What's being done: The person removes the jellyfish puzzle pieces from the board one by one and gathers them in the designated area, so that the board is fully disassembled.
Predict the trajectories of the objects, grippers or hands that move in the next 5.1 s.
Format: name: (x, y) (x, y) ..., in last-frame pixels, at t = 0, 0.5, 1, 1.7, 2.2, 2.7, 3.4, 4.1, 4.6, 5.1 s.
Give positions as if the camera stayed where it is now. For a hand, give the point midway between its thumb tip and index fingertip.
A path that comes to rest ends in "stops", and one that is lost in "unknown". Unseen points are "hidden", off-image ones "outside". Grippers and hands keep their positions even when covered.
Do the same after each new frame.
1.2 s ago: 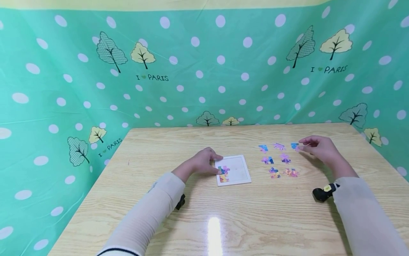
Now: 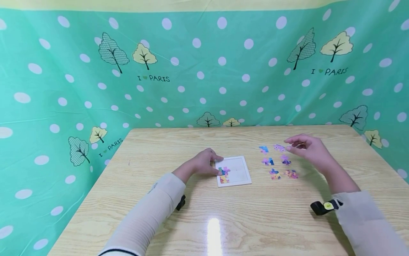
green and pink puzzle piece: (224, 171) (224, 171) (224, 171) (224, 171) (224, 171) (224, 171) (224, 170) (227, 169) (236, 166) (247, 162)
right hand: (286, 145) (276, 148) (265, 152) (243, 158) (230, 163) (224, 168) (224, 172) (228, 167) (238, 165) (250, 162)

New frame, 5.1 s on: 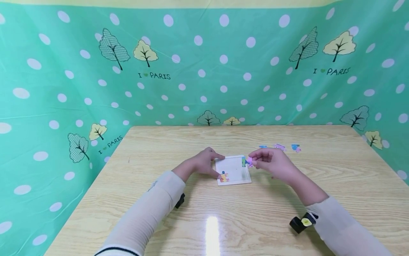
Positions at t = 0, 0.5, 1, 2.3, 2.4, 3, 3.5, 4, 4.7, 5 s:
green and pink puzzle piece: (247, 161) (261, 159) (277, 153) (302, 153) (301, 154) (301, 158) stops
right hand: (251, 161) (264, 158) (280, 154) (303, 155) (303, 155) (302, 159) (303, 160) (302, 157) (295, 151) (288, 152)

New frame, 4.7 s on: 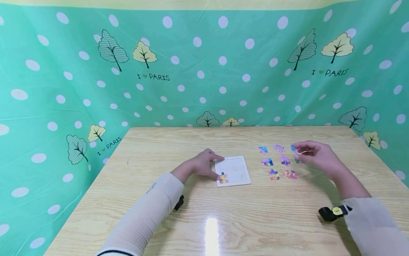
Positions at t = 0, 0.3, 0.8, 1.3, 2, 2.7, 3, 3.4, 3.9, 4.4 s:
orange and yellow puzzle piece: (224, 178) (224, 178) (224, 178) (224, 178) (224, 178) (224, 178) (223, 178) (223, 178) (228, 176) (236, 172)
right hand: (294, 151) (287, 153) (274, 157) (262, 160) (241, 167) (223, 178) (223, 178) (222, 178) (227, 174) (235, 170)

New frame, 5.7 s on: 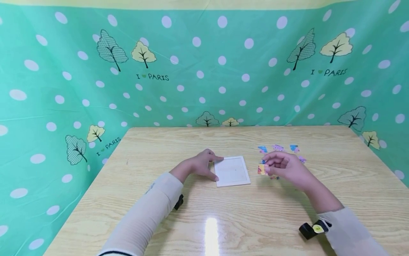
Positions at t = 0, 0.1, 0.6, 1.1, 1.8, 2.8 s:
orange and yellow puzzle piece: (263, 169) (265, 169) (280, 166) (294, 165) (304, 165) (307, 173)
right hand: (263, 166) (265, 165) (280, 162) (297, 162) (308, 165) (308, 172)

